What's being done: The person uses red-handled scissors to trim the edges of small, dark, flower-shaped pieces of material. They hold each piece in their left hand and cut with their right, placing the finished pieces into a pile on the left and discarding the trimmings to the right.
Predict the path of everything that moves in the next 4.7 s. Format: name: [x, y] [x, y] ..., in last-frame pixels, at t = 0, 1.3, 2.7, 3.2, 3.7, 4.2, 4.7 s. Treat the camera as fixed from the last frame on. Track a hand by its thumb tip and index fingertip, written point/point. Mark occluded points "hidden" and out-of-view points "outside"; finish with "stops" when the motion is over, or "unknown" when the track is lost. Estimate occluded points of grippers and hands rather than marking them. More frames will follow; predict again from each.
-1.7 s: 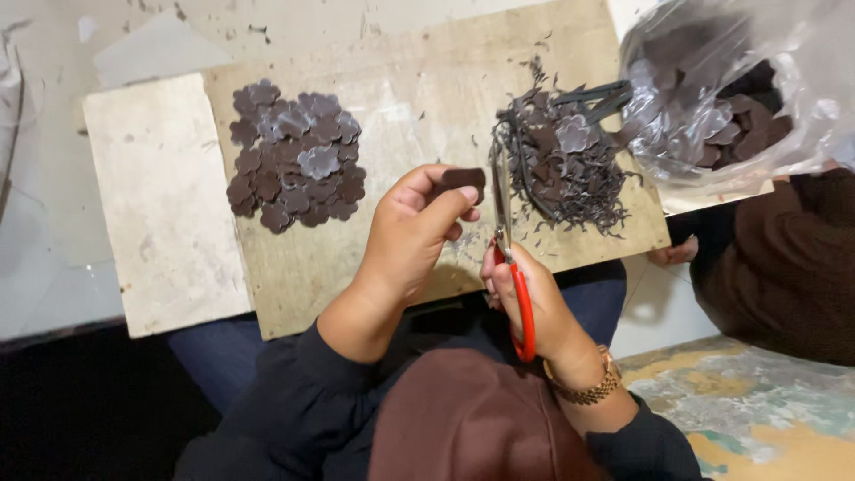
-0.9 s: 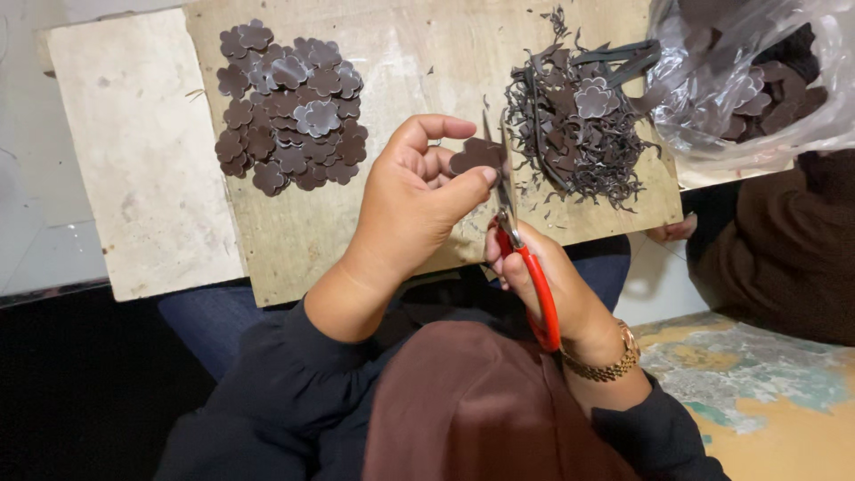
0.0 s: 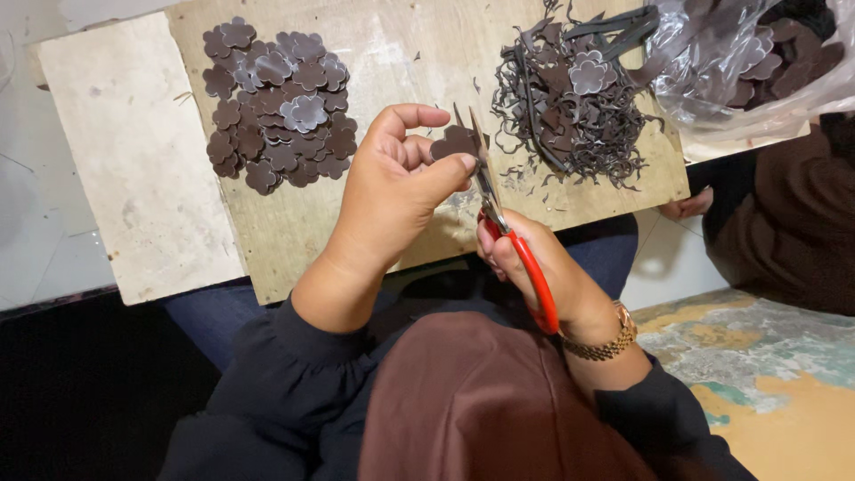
dark brown flower-shaped piece: [458, 144] [469, 141] [485, 157] [488, 163] [486, 165] [491, 164] [478, 164]
left hand: [466, 158]/[445, 116] [462, 154]/[438, 112] [478, 163]/[472, 158] [483, 170]/[483, 167] [491, 170]/[491, 164] [492, 163]/[489, 165] [481, 166]/[475, 165]
right hand: [497, 244]/[489, 257] [508, 246]/[494, 260] [524, 256]/[479, 250] [530, 257]/[479, 238] [519, 249]/[487, 249] [512, 240]/[489, 243] [508, 238]/[501, 253]

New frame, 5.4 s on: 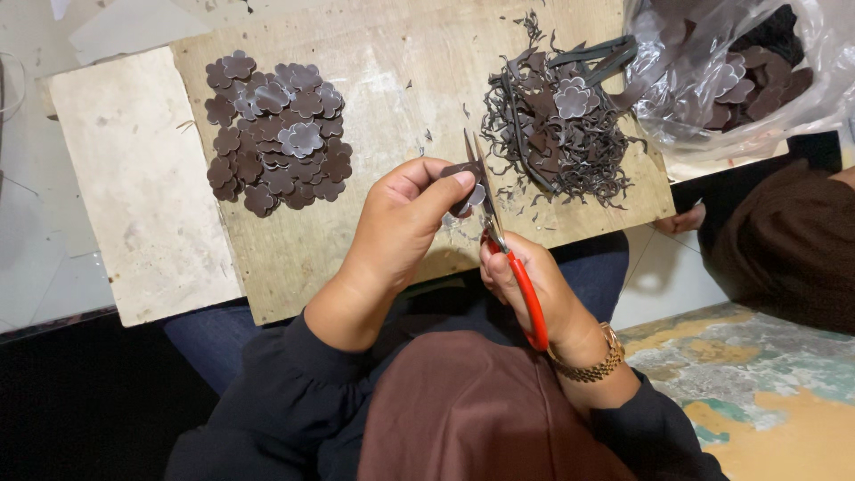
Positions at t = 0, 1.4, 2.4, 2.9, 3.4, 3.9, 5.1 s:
red-handled scissors: [502, 247] [498, 249] [494, 259] [492, 263] [499, 252] [498, 256] [501, 259]
dark brown flower-shaped piece: [464, 186] [447, 178] [442, 184] [443, 188] [455, 177] stops
left hand: [463, 177]/[470, 179] [458, 180]/[459, 184] [450, 191]/[451, 197] [453, 192]/[456, 198] [460, 189]/[466, 188] [464, 182]/[469, 183] [458, 188]/[459, 194]
right hand: [495, 256]/[490, 273] [490, 256]/[490, 280] [487, 275]/[488, 290] [483, 282]/[481, 285] [495, 263]/[486, 279] stops

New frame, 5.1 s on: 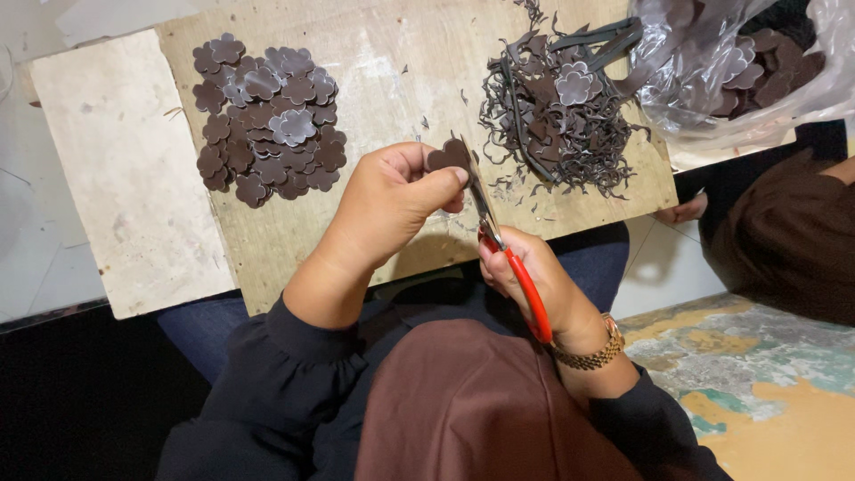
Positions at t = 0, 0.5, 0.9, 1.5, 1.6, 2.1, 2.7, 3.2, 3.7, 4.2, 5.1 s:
red-handled scissors: [501, 246] [494, 245] [493, 246] [492, 243] [493, 243] [501, 246] [508, 242] [510, 237] [532, 210] [556, 195] [572, 173]
dark brown flower-shaped piece: [450, 159] [450, 166] [445, 167] [450, 170] [451, 173] [469, 184] [484, 186] [488, 181] [470, 146] [288, 132] hidden
left hand: [458, 174]/[459, 180] [458, 182]/[456, 189] [453, 182]/[454, 188] [458, 184]/[458, 185] [455, 180]/[453, 179] [468, 185]/[469, 193] [480, 184]/[476, 190] [485, 179]/[480, 188] [462, 162]/[467, 150] [309, 127]/[285, 109] [334, 84]/[242, 18]
right hand: [492, 254]/[488, 268] [489, 267]/[478, 268] [490, 264]/[485, 272] [498, 259]/[477, 270] [499, 260]/[477, 271] [515, 262]/[466, 254] [517, 250]/[475, 255] [514, 241]/[480, 251] [530, 213]/[510, 234] [557, 193]/[537, 207] [576, 153]/[546, 173]

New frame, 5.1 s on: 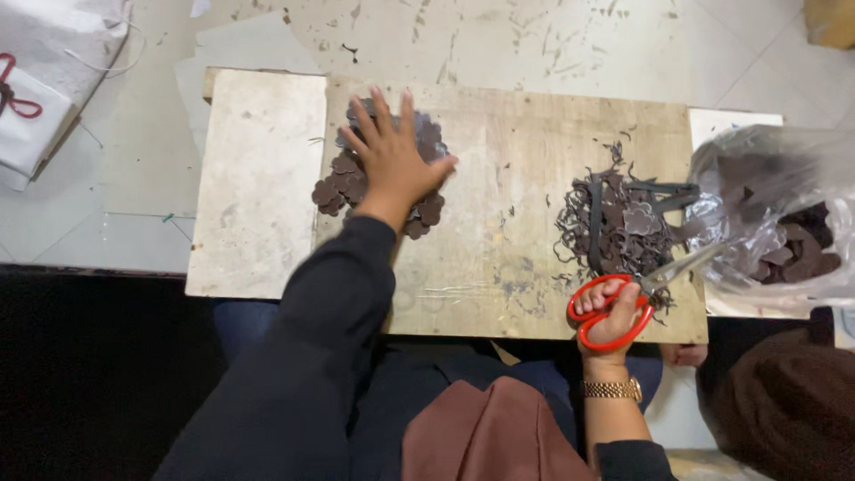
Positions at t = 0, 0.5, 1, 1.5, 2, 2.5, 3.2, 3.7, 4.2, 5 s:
red-handled scissors: [636, 294] [627, 297] [617, 299] [688, 326] [702, 297] [703, 297] [710, 296] [710, 293] [710, 291] [698, 289]
dark brown flower-shaped piece: [641, 219] [641, 219] [641, 219] [641, 219] [623, 220] [605, 221] [556, 246] [564, 238] [530, 278] [527, 266]
left hand: [451, 161]/[402, 94] [426, 155]/[383, 114] [443, 156]/[440, 134] [559, 312]/[550, 236] [637, 236]/[654, 202] [600, 220]/[598, 205] [553, 259]/[557, 232] [562, 232]/[560, 226] [526, 281]/[533, 268] [529, 268]/[534, 252]
right hand: [644, 279]/[610, 287] [620, 288]/[600, 295] [604, 291]/[587, 304] [678, 316]/[657, 320] [688, 281]/[669, 291] [688, 278]/[676, 285] [698, 269]/[685, 281] [698, 268]/[686, 280] [696, 265]/[686, 276] [685, 266]/[672, 276]

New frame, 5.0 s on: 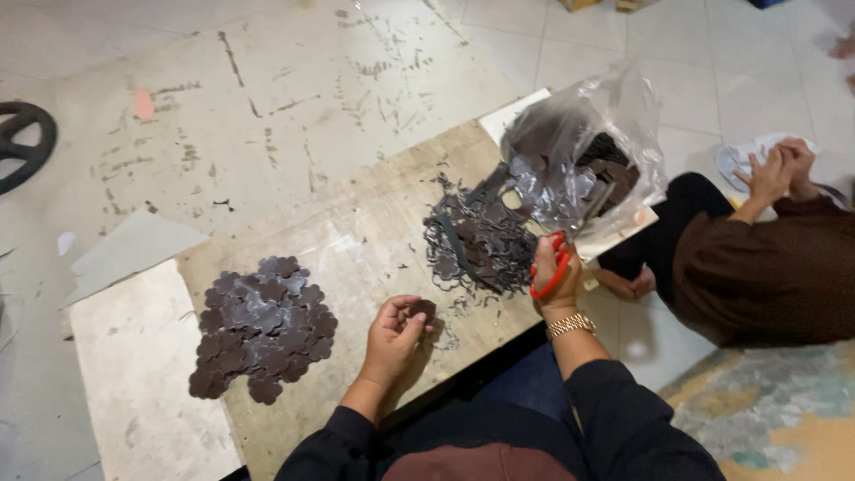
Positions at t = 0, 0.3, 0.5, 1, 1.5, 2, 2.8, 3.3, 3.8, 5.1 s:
red-handled scissors: [562, 247] [561, 249] [561, 246] [554, 250] [551, 253] [556, 252] [486, 270] [491, 256] [517, 249] [529, 296]
dark brown flower-shaped piece: [422, 311] [424, 314] [426, 316] [422, 318] [421, 320] [418, 318] [411, 249] [408, 257] [411, 264] [455, 316]
left hand: [425, 312]/[421, 295] [425, 312]/[423, 301] [427, 314]/[425, 303] [422, 319]/[420, 308] [421, 321]/[419, 310] [419, 322]/[417, 311] [400, 258]/[401, 251] [402, 267]/[407, 262] [404, 268]/[409, 264] [428, 311]/[428, 311]
right hand: [542, 235]/[540, 248] [539, 238]/[539, 246] [538, 239]/[541, 243] [534, 242]/[538, 250] [531, 243]/[537, 248] [536, 242]/[538, 247] [453, 294]/[456, 285] [500, 262]/[456, 268] [486, 267]/[488, 260] [493, 312]/[486, 311]

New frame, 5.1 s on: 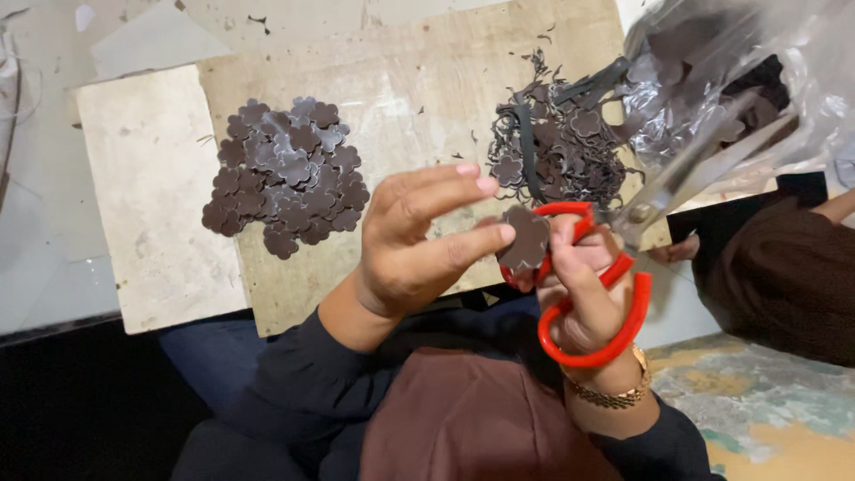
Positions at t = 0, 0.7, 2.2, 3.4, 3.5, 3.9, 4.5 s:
red-handled scissors: [621, 243] [557, 237] [508, 249] [502, 261] stops
dark brown flower-shaped piece: [524, 239] [486, 181] [489, 176] [473, 179] [475, 180] stops
left hand: [497, 224]/[503, 226] [481, 187]/[485, 177] [488, 180]/[479, 190] [472, 188]/[466, 164] [474, 191]/[467, 167] [479, 195]/[470, 166] [478, 194]/[463, 160]
right hand: [568, 248]/[555, 242] [508, 248]/[531, 234] [500, 252]/[472, 248] [499, 276]/[469, 266] [500, 277]/[469, 267] [504, 279]/[470, 266] [501, 281]/[465, 260]

